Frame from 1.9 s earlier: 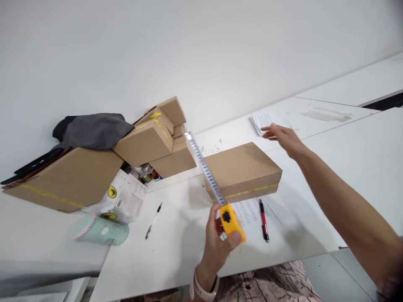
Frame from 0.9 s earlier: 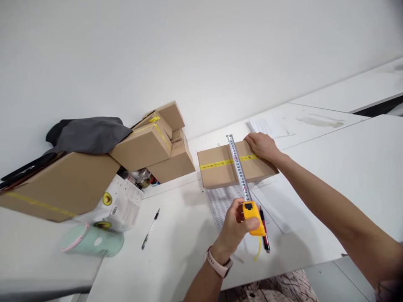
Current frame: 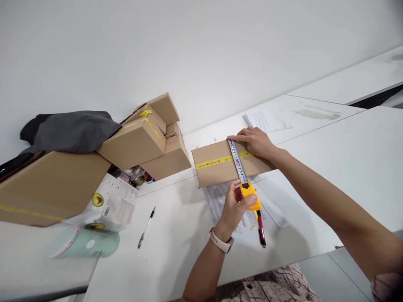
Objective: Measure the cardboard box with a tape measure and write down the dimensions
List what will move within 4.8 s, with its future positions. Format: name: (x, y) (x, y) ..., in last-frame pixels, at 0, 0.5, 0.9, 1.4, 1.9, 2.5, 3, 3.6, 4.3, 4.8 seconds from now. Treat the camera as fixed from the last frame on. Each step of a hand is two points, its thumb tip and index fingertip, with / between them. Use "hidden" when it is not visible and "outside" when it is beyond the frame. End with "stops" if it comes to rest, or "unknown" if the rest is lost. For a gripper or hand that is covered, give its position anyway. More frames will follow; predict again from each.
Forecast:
cardboard box with yellow tape: (233, 163) (237, 172) (234, 181) (228, 180) (222, 168) stops
yellow tape measure: (251, 196) (246, 246) (244, 251) (244, 251) (245, 251) (243, 249) (222, 248) (242, 287) (240, 273) (206, 174)
red and black pen: (261, 227) (261, 227) (261, 227) (261, 227) (261, 227) (262, 216) (260, 231) (263, 243) (267, 260) (264, 235)
left hand: (258, 196)/(246, 183) (258, 269)/(246, 229) (255, 273)/(244, 234) (254, 275)/(242, 233) (255, 275)/(242, 234) (251, 269)/(239, 231) (229, 261)/(216, 230) outside/(246, 262) (251, 291)/(227, 234) (213, 184)/(203, 164)
right hand: (243, 140)/(228, 138) (239, 152)/(238, 144) (247, 179)/(248, 163) (251, 192)/(251, 177) (249, 199)/(251, 194) (266, 215)/(262, 212) (242, 221)/(241, 220) unknown

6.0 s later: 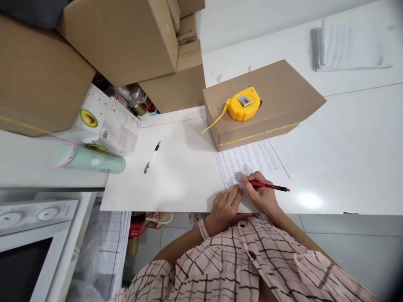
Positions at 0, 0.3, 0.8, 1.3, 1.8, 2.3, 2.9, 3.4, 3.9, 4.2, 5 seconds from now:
red and black pen: (266, 185) (262, 186) (260, 187) (263, 187) (262, 186) (262, 186) (264, 186) (266, 185) (266, 183) (264, 184) (277, 185)
right hand: (243, 178)/(249, 185) (240, 181)/(247, 187) (239, 181)/(246, 188) (240, 180)/(248, 187) (241, 180)/(248, 187) (241, 179)/(247, 186) (242, 180)/(248, 186) (243, 179)/(249, 185) (243, 178)/(251, 185) (243, 180)/(250, 186) (253, 175)/(258, 178)

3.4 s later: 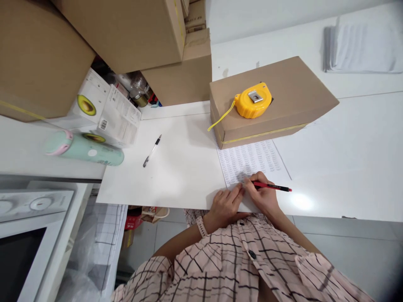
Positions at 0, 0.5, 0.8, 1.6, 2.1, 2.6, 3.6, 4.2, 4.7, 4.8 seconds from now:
yellow tape measure: (254, 101) (254, 101) (254, 101) (254, 101) (254, 101) (273, 113) (195, 109) (196, 106) (198, 108) (210, 132)
red and black pen: (268, 185) (269, 184) (266, 184) (280, 186) (286, 167) (295, 170) stops
left hand: (254, 217)/(243, 188) (255, 218)/(244, 189) (255, 219)/(245, 188) (255, 219)/(244, 189) (253, 160)/(249, 146) (284, 118)/(267, 98) (197, 99)/(190, 101) (196, 94)/(192, 97) (204, 104)/(194, 99) (221, 133)/(210, 120)
right hand: (245, 178)/(251, 185) (245, 178)/(253, 185) (245, 179)/(252, 185) (256, 174)/(260, 178) (300, 166)/(293, 149) (333, 142)/(314, 137) (310, 69)/(311, 74) (306, 74)/(307, 91) (315, 67)/(313, 85) (325, 52)/(316, 74)

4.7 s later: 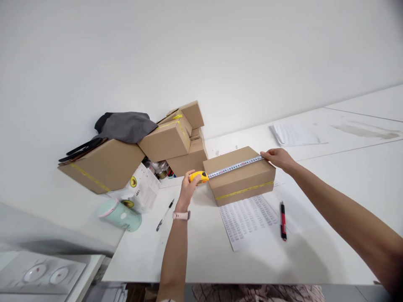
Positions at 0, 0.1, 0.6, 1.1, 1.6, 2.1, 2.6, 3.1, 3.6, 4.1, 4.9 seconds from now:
yellow tape measure: (198, 178) (206, 192) (253, 204) (260, 203) (255, 221) (234, 224) (204, 190) (255, 230) (260, 237) (257, 210) (256, 213)
left hand: (201, 176)/(197, 173) (211, 191)/(206, 184) (252, 193)/(255, 196) (260, 191)/(262, 196) (267, 225)/(257, 212) (246, 235)/(231, 211) (211, 190)/(204, 182) (265, 237)/(255, 221) (273, 247)/(259, 225) (269, 216)/(257, 201) (267, 222)/(254, 202)
right hand: (259, 152)/(265, 159) (257, 148)/(262, 155) (236, 144)/(234, 147) (232, 149)/(228, 155) (250, 137)/(242, 137) (275, 161)/(272, 161) (264, 155)/(264, 150) (254, 151)/(246, 149) (257, 154)/(240, 152) (257, 155)/(241, 153) (257, 157)/(242, 154)

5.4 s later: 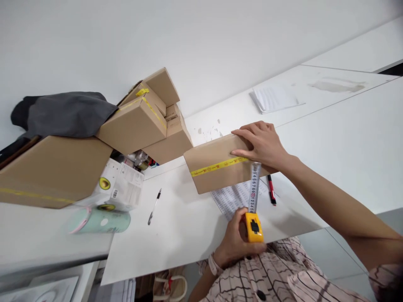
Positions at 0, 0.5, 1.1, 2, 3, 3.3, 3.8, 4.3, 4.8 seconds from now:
cardboard box with yellow tape: (228, 163) (226, 161) (264, 150) stops
yellow tape measure: (254, 228) (254, 230) (255, 231) (216, 161) (248, 155) stops
red and black pen: (271, 190) (271, 190) (271, 190) (273, 190) (293, 213) (330, 224) (291, 213) (288, 219) (287, 219)
left hand: (272, 253)/(251, 211) (271, 259)/(252, 215) (272, 257)/(247, 209) (223, 168)/(213, 150) (245, 170)/(235, 148) unknown
right hand: (231, 151)/(231, 133) (253, 166)/(246, 157) (253, 199)/(247, 198) (277, 188)/(269, 184) (313, 204)/(308, 212) (294, 212)/(304, 216) (265, 207)/(270, 210) (264, 213)/(273, 220) (263, 212)/(273, 220)

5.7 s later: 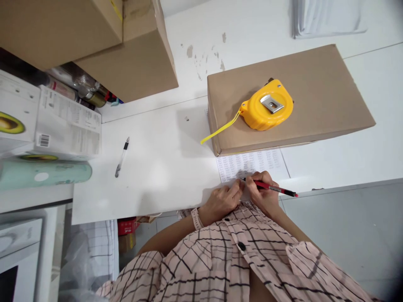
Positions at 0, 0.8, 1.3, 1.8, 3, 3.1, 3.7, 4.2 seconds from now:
red and black pen: (270, 187) (271, 186) (271, 186) (274, 183) (272, 182) (270, 182) (295, 169) (297, 150)
right hand: (247, 177)/(254, 185) (248, 177)/(255, 185) (248, 177)/(255, 185) (250, 175)/(253, 172) (247, 176)/(254, 182) (247, 176)/(254, 181) (290, 168)/(295, 152) (321, 145)/(313, 129)

